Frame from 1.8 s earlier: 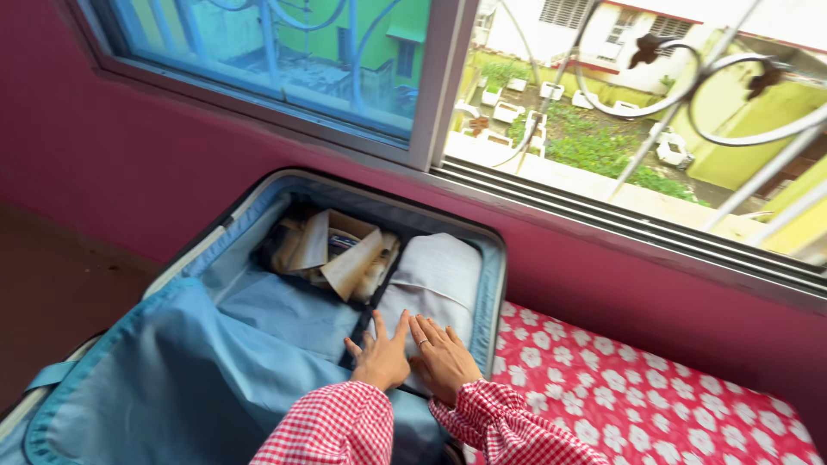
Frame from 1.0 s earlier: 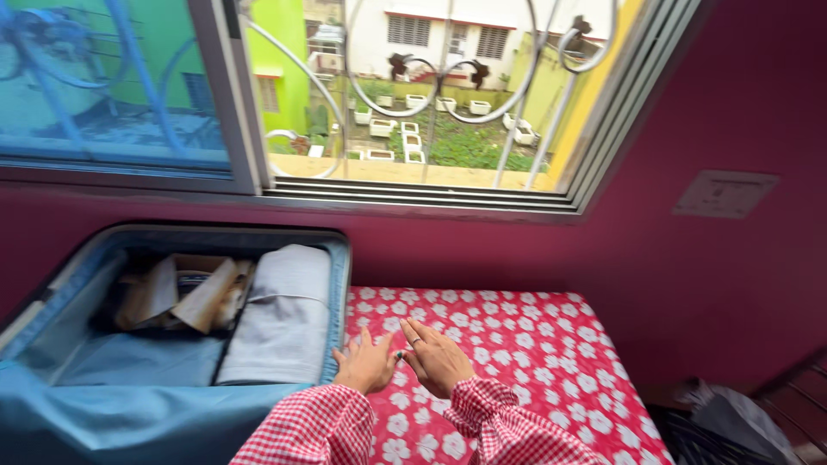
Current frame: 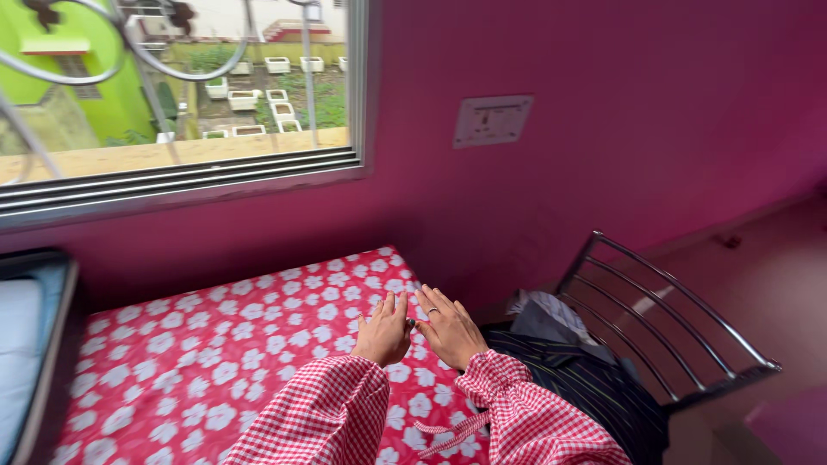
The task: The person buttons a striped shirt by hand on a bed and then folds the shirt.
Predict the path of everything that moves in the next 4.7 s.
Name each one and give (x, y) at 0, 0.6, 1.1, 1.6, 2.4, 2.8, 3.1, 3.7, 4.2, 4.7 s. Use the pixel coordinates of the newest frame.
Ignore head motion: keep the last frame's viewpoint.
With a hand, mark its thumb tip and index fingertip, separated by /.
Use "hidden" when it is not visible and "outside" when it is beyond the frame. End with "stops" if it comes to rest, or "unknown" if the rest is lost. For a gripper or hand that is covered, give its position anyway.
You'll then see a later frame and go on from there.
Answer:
navy striped shirt: (584, 387) (584, 387) (590, 389) (584, 383) (597, 321) (473, 256) (310, 251) (208, 435) (262, 425) (247, 457)
left hand: (410, 326)/(401, 293) (499, 341)/(496, 316) (510, 381)/(508, 354) (508, 391)/(503, 369) (605, 200)/(592, 192) (447, 83)/(437, 16) (57, 53)/outside (101, 402)/(63, 368) outside outside/(212, 460)
right hand: (418, 324)/(420, 291) (512, 342)/(517, 314) (529, 384)/(529, 382) (550, 391)/(557, 390) (621, 309)/(633, 303) (547, 229)/(552, 216) (492, 103)/(493, 105) (357, 311)/(340, 302) outside outside

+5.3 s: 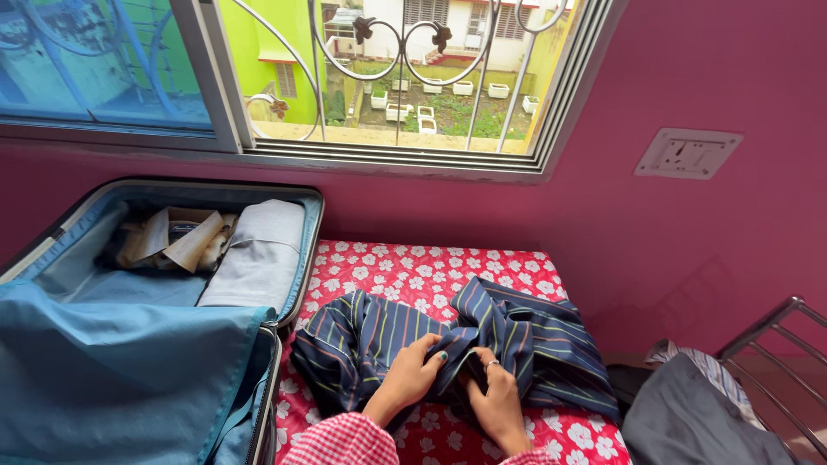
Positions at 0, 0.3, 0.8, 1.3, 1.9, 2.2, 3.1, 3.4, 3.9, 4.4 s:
navy striped shirt: (452, 342) (459, 333) (451, 338) (509, 379) (496, 422) outside outside outside outside (443, 407)
left hand: (441, 353)/(441, 342) (439, 289)/(435, 268) (416, 266)/(436, 244) (481, 326)/(481, 311) (406, 232)/(362, 189) (253, 293)/(267, 255) outside unknown
right hand: (460, 376)/(468, 356) (438, 349)/(455, 329) (448, 278)/(447, 267) (557, 226)/(529, 253) (634, 320)/(641, 320) outside outside outside outside (723, 259)/(730, 239)

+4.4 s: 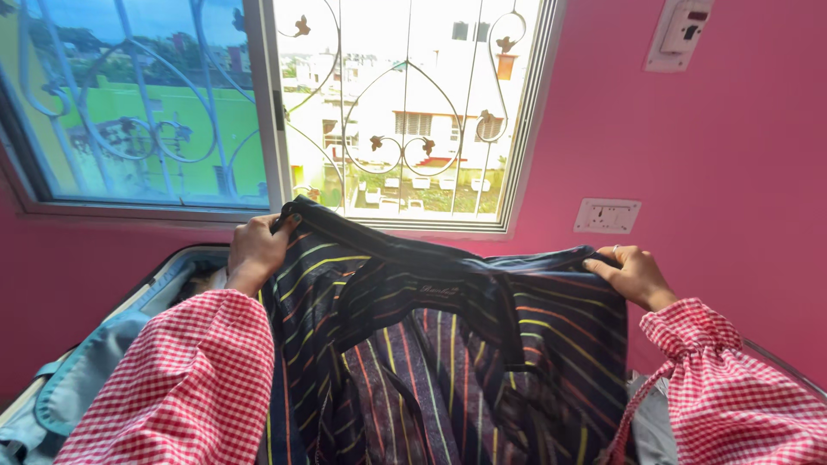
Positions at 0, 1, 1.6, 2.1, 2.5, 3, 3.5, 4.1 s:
navy striped shirt: (437, 355) (432, 341) (433, 390) (427, 388) (418, 372) (455, 345) (430, 403) (418, 394)
left hand: (297, 215)/(288, 218) (390, 293)/(378, 294) (435, 389)/(427, 397) (420, 358)/(410, 372) (388, 281)/(393, 287) (395, 285)/(392, 296) (410, 394)/(405, 384) (401, 401)/(408, 387)
right hand: (591, 261)/(598, 252) (483, 279)/(486, 281) (452, 384)/(450, 376) (431, 369)/(430, 365) (451, 393)/(450, 389) (498, 262)/(493, 250) (475, 437)/(476, 416) (428, 362)/(423, 366)

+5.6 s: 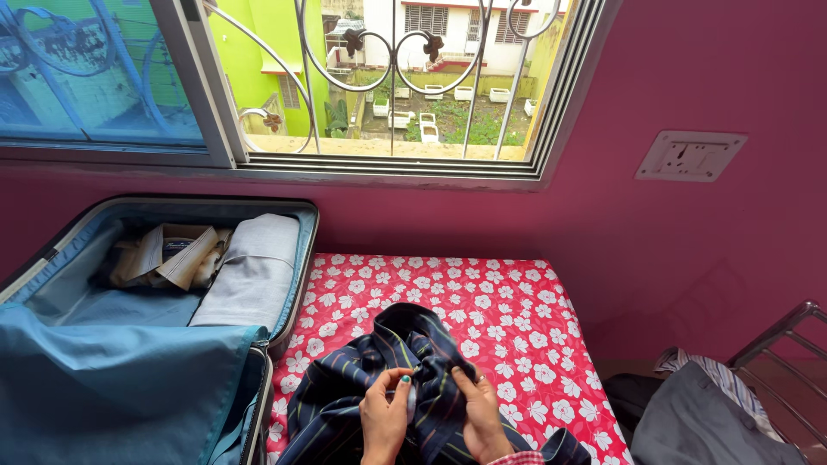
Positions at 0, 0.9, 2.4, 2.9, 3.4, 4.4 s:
navy striped shirt: (413, 394) (417, 398) (426, 420) (423, 421) (424, 423) (424, 435)
left hand: (404, 378)/(408, 372) (422, 386)/(419, 387) (420, 387)/(417, 386) (419, 390)/(418, 386) (421, 396)/(422, 390) (414, 392)/(412, 388)
right hand: (457, 370)/(452, 369) (438, 376)/(429, 379) (446, 384)/(435, 386) (438, 384)/(437, 392) (437, 394)/(435, 389) (434, 394)/(438, 390)

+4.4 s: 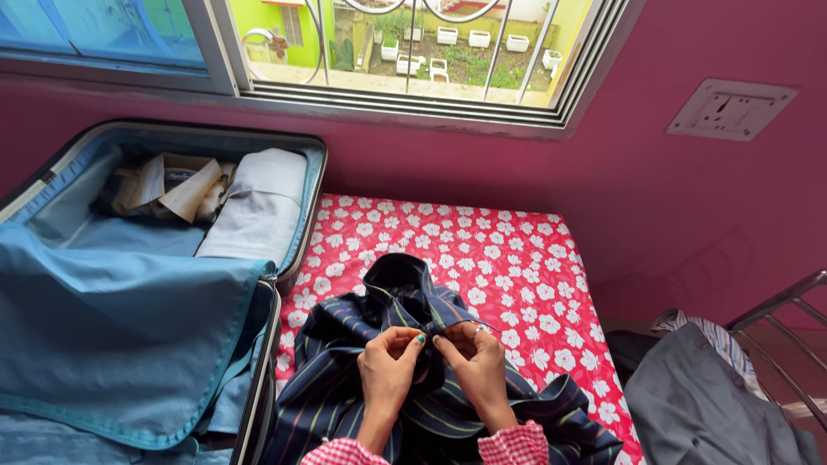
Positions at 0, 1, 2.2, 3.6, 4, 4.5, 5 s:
navy striped shirt: (426, 377) (431, 411) (424, 410) (422, 389) (422, 387) (423, 383) (424, 394)
right hand: (439, 339)/(443, 336) (439, 336)/(437, 346) (431, 339)/(437, 336) (427, 338)/(429, 332) (424, 344)/(427, 335) (426, 343)/(431, 334) (429, 341)/(428, 327)

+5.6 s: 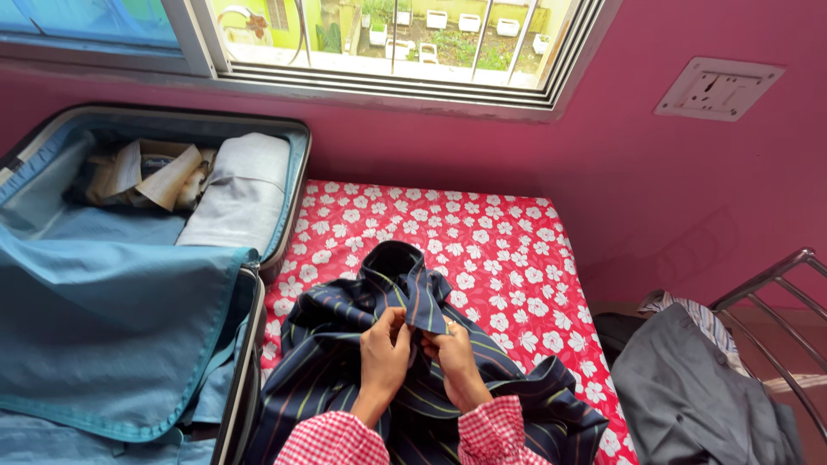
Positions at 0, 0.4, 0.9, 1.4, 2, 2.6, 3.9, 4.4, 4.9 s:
navy striped shirt: (416, 372) (403, 359) (397, 353) (388, 360) (386, 357) (389, 362) (398, 379) (399, 364) (392, 358)
left hand: (408, 321)/(407, 313) (377, 301)/(386, 299) (386, 341)/(389, 322) (384, 330)/(384, 311) (383, 320)/(382, 314) (383, 324)/(389, 317) (396, 337)/(392, 333) (395, 327)/(395, 323) (398, 303)/(393, 301)
right hand: (428, 332)/(418, 321) (414, 340)/(411, 333) (409, 338)/(405, 335) (400, 331)/(399, 316) (393, 328)/(394, 323) (401, 327)/(398, 326) (401, 342)/(406, 341) (408, 333)/(402, 334) (406, 341)/(408, 326)

